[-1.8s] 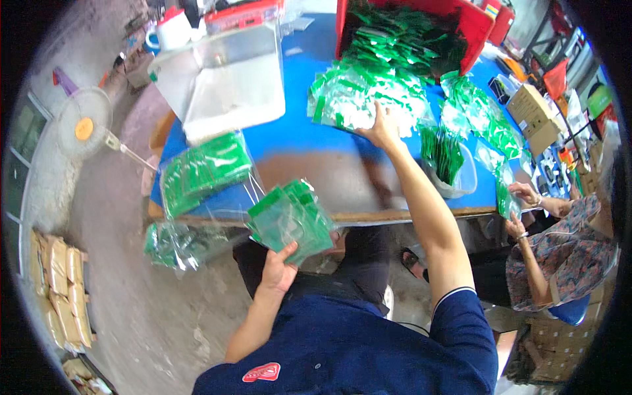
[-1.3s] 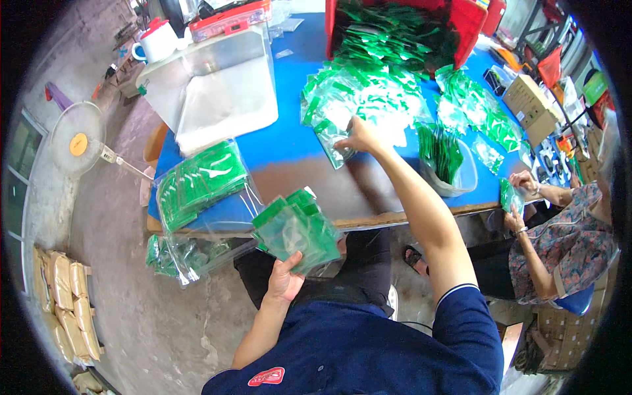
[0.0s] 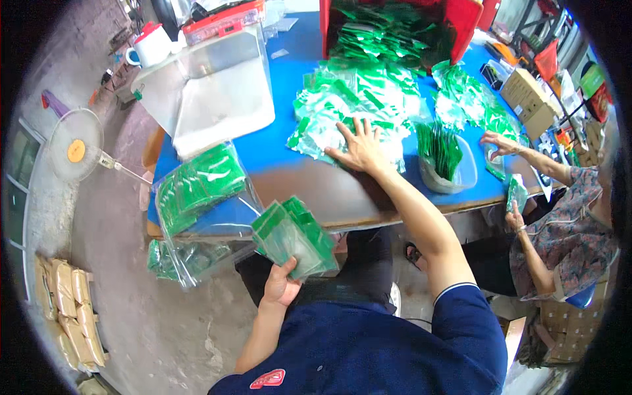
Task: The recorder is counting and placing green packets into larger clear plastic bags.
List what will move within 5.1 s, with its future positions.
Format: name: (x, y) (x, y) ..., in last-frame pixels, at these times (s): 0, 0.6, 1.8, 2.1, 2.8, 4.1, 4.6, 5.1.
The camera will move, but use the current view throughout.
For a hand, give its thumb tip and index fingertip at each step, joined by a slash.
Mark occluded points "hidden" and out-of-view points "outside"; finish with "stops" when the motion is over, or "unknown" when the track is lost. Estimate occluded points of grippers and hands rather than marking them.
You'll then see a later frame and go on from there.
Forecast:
stack of green and clear packets: (294, 237) (286, 229) (283, 233) (278, 235) (307, 235) (265, 247) (277, 232) (286, 242)
pile of loose green packets: (354, 114) (351, 132) (351, 132) (352, 129) (351, 115) (351, 115) (351, 115) (354, 121)
left hand: (293, 258)/(294, 242) (285, 250)/(287, 234) (287, 260)/(286, 240) (283, 262)/(282, 243) (307, 261)/(307, 240) (263, 277)/(269, 252) (284, 254)/(286, 232) (279, 264)/(285, 246)
right hand: (328, 149)/(341, 121) (340, 220)/(336, 201) (329, 226)/(317, 209) (298, 181)/(308, 166) (340, 210)/(338, 196) (329, 212)/(322, 193) (301, 201)/(289, 217) (321, 163)/(340, 131)

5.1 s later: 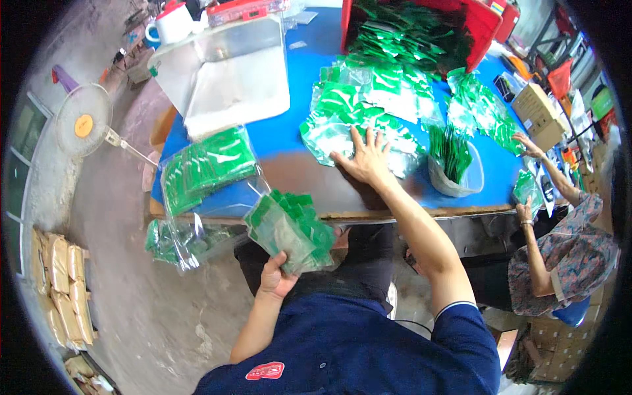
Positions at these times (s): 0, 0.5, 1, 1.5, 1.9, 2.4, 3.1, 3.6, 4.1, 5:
stack of green and clear packets: (290, 230) (291, 223) (284, 218) (282, 227) (289, 223) (291, 223) (299, 183) (321, 167) (323, 158) (306, 191)
pile of loose green packets: (367, 114) (371, 94) stops
left hand: (281, 252)/(288, 234) (286, 251)/(285, 230) (280, 250)/(281, 229) (267, 264)/(279, 241) (283, 249)/(287, 230) (283, 253)/(287, 232) (296, 222)/(296, 188) (321, 187)/(289, 130) (328, 186)/(292, 135) (312, 199)/(289, 173)
right hand: (331, 153)/(352, 124) (324, 185)/(327, 169) (327, 198)/(323, 181) (334, 232)/(328, 209) (329, 249)/(320, 203) (345, 192)/(347, 175) (362, 160)/(349, 137) (322, 193)/(337, 142) (323, 196)/(332, 147) (319, 218)/(325, 180)

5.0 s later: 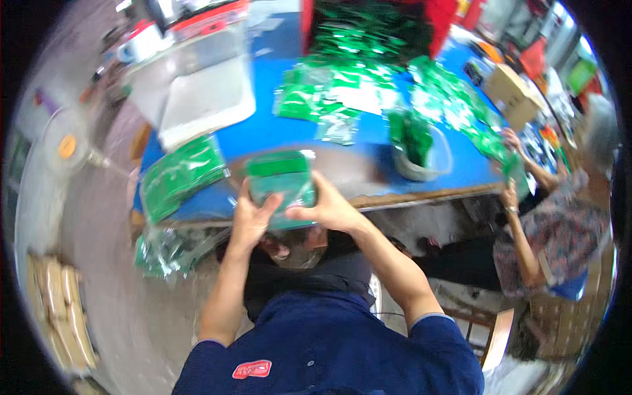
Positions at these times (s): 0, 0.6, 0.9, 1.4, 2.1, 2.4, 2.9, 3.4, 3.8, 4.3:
stack of green and clear packets: (280, 188) (306, 201) (306, 218) (302, 218) (263, 215) (284, 199) (244, 202) (209, 199) (216, 188) (226, 175)
large clear bag of green packets: (185, 180) (185, 180) (185, 180) (185, 180) (202, 172) (204, 172) (203, 167) (224, 177) (215, 177) (234, 179)
left hand: (285, 194)/(265, 171) (301, 226)/(282, 182) (276, 208)/(258, 180) (200, 233)/(202, 203) (219, 188)/(214, 188) (222, 190)/(218, 189) (216, 189)/(211, 188) (214, 166)/(212, 165) (249, 159)/(245, 147) (201, 167)/(213, 159)
right hand: (292, 212)/(300, 177) (311, 217)/(323, 147) (301, 224)/(302, 195) (313, 200)/(305, 200) (259, 200)/(257, 199) (287, 180)/(281, 185) (240, 191)/(238, 190) (191, 159)/(190, 163) (265, 148)/(240, 150) (239, 139)/(216, 161)

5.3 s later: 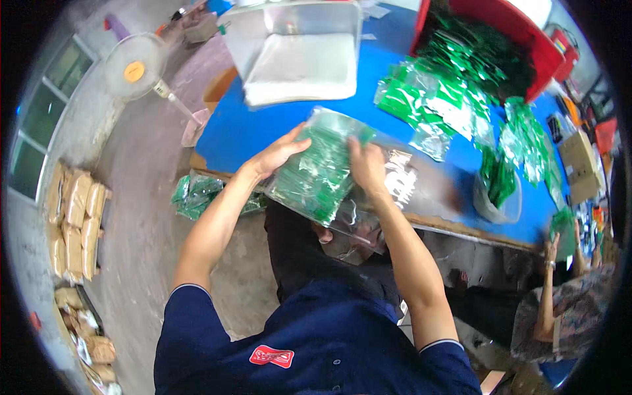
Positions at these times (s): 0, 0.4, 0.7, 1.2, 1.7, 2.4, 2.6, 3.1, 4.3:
large clear bag of green packets: (321, 170) (322, 163) (326, 162) (327, 166) (326, 166) (357, 169) (345, 165) (317, 149) (288, 137)
stack of green packets: (498, 178) (498, 178) (498, 178) (498, 178) (498, 178) (498, 178) (498, 178) (508, 181) (395, 151)
left hand: (303, 133)/(305, 124) (282, 116)/(297, 115) (281, 124)/(295, 122) (305, 147)/(307, 129) (292, 155)/(293, 147) (338, 150)/(323, 111) (359, 174)/(360, 139) (319, 167)/(329, 129) (391, 176)/(391, 136)
right hand: (355, 136)/(359, 151) (365, 132)/(362, 151) (351, 147)/(348, 163) (351, 153)/(343, 171) (337, 196)/(336, 204) (373, 207)/(365, 210) (412, 207)/(428, 197) (493, 180)/(530, 183) (395, 182)/(420, 147)

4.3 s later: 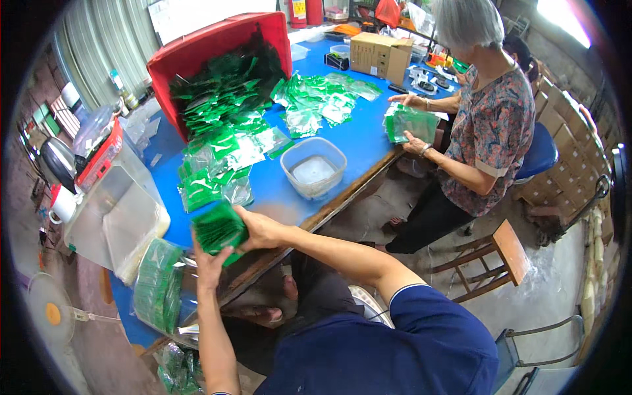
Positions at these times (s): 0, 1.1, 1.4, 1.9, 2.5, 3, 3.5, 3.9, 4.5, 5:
large clear bag of green packets: (161, 286) (161, 286) (161, 286) (161, 286) (161, 286) (161, 286) (161, 283) (165, 285) (191, 289) (192, 282)
stack of green packets: (219, 230) (223, 235) (229, 233) (215, 233) (247, 293) (239, 270) (208, 313) (191, 274) (180, 271) (187, 268)
left hand: (232, 248)/(208, 224) (251, 254)/(234, 231) (222, 263)/(221, 249) (167, 267)/(190, 232) (238, 297)/(243, 289) (211, 281)/(191, 262) (172, 301)/(168, 300) (177, 290)/(173, 286) (147, 282)/(144, 275) (154, 286)/(157, 271)
right hand: (239, 249)/(229, 210) (256, 257)/(247, 212) (240, 263)/(256, 212) (232, 257)/(228, 207) (278, 308)/(258, 266) (258, 266)/(255, 243) (216, 305)/(207, 302) (192, 277)/(195, 262) (185, 267)/(193, 254) (188, 256)/(201, 236)

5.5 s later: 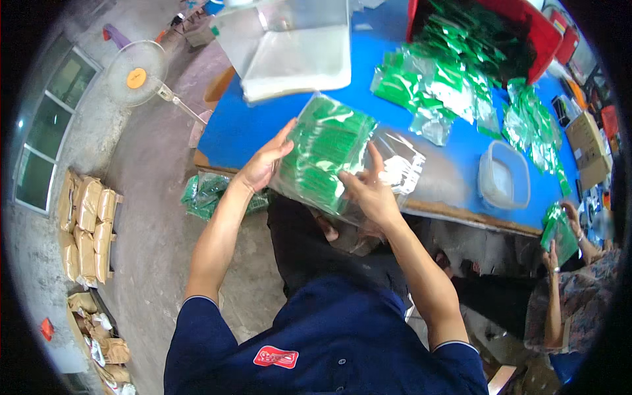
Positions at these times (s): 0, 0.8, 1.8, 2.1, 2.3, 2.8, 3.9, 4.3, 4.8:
large clear bag of green packets: (328, 155) (334, 139) (326, 141) (332, 143) (331, 143) (335, 146) (336, 124) (342, 124) (331, 123)
thin adhesive backing strip: hidden hidden (336, 214) (351, 213) (381, 233) hidden hidden hidden hidden
left hand: (290, 139)/(294, 119) (312, 123)/(310, 99) (289, 231)/(277, 217) (283, 125)/(271, 113) (287, 124)/(276, 111) (262, 155)/(264, 149) (241, 76)/(246, 74) (258, 87)/(265, 89) (245, 107)/(244, 111)
right hand: (340, 164)/(370, 137) (320, 203)/(316, 188) (302, 230)/(303, 224) (309, 237)/(313, 233) (401, 262)/(405, 257) (425, 198)/(423, 190) (423, 67)/(426, 70) (420, 80)/(419, 85) (398, 87)/(405, 104)

